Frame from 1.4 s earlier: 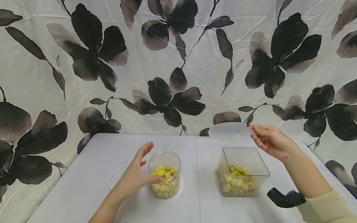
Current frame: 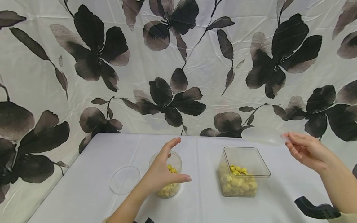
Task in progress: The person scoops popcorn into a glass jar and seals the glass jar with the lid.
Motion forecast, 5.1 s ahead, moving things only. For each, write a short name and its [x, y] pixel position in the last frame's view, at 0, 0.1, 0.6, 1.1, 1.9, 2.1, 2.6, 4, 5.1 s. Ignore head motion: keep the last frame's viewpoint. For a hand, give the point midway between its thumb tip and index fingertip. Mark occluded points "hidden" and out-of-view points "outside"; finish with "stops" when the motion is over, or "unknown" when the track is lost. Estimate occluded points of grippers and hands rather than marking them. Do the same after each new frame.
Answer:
translucent plastic scoop: [263, 136] [264, 136] [268, 139] [265, 144] [246, 162] [245, 166] [247, 167] [243, 170] [243, 169]
left hand: [181, 156] [183, 156] [200, 160] [214, 163] [226, 161] stops
right hand: [279, 135] [281, 135] [284, 137] [280, 140] [247, 155] [241, 159] [242, 158] [243, 160] [244, 157]

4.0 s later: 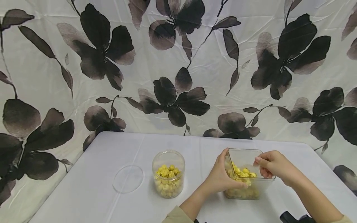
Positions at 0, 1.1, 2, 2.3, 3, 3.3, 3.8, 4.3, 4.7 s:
translucent plastic scoop: [248, 172] [247, 170] [246, 171] [247, 171] [248, 167] [248, 166] [248, 164] [251, 169] [252, 170]
scoopful of yellow popcorn: [243, 173] [244, 170] [244, 170] [245, 170] [247, 166] [246, 164] [247, 162] [249, 168] [250, 168]
right hand: [248, 161] [248, 159] [248, 161] [250, 161] [255, 157] [254, 154] [256, 154] [261, 158] [263, 160]

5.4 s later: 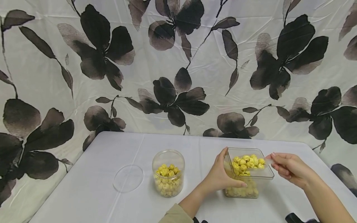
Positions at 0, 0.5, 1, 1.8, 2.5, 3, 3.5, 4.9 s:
translucent plastic scoop: [251, 164] [251, 169] [252, 166] [248, 160] [247, 158] [251, 160] [253, 159] [257, 153]
scoopful of yellow popcorn: [249, 162] [249, 167] [249, 164] [245, 158] [245, 157] [248, 158] [250, 157] [254, 152]
right hand: [262, 156] [262, 158] [264, 157] [259, 153] [259, 152] [263, 154] [266, 154] [271, 148]

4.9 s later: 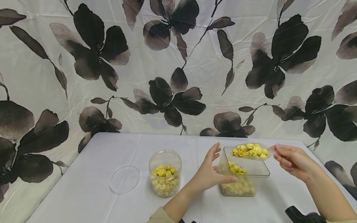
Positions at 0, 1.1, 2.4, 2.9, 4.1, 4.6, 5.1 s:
translucent plastic scoop: [253, 152] [246, 148] [222, 141] [203, 146] [178, 152] [175, 153] [182, 148]
scoopful of yellow popcorn: [250, 151] [244, 146] [219, 140] [201, 145] [175, 155] hidden hidden
left hand: [221, 157] [203, 153] [154, 155] [156, 163] [157, 166] [157, 166] unknown
right hand: [266, 147] [259, 142] [233, 134] [215, 137] [186, 140] [182, 141] [192, 137]

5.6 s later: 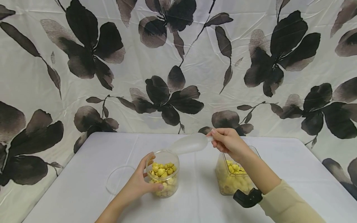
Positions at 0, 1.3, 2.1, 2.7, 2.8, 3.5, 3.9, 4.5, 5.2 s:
translucent plastic scoop: [190, 144] [230, 136] [253, 137] [249, 157] [246, 161] [233, 172] [239, 169] [240, 169] [241, 170]
left hand: [154, 166] [157, 156] [197, 166] [218, 166] [220, 166] [224, 163] stops
right hand: [203, 134] [243, 131] [268, 132] [253, 150] [247, 153] [227, 164] [238, 164] [238, 165] [238, 160]

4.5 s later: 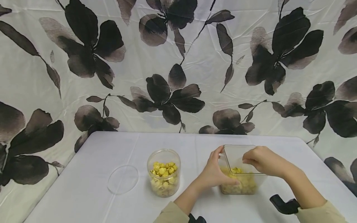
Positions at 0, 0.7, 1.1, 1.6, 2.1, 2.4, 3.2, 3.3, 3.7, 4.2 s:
right hand: [240, 164] [240, 159] [239, 156] [231, 159] [233, 161] [234, 162] [236, 159] [237, 159] [239, 157] [244, 158]

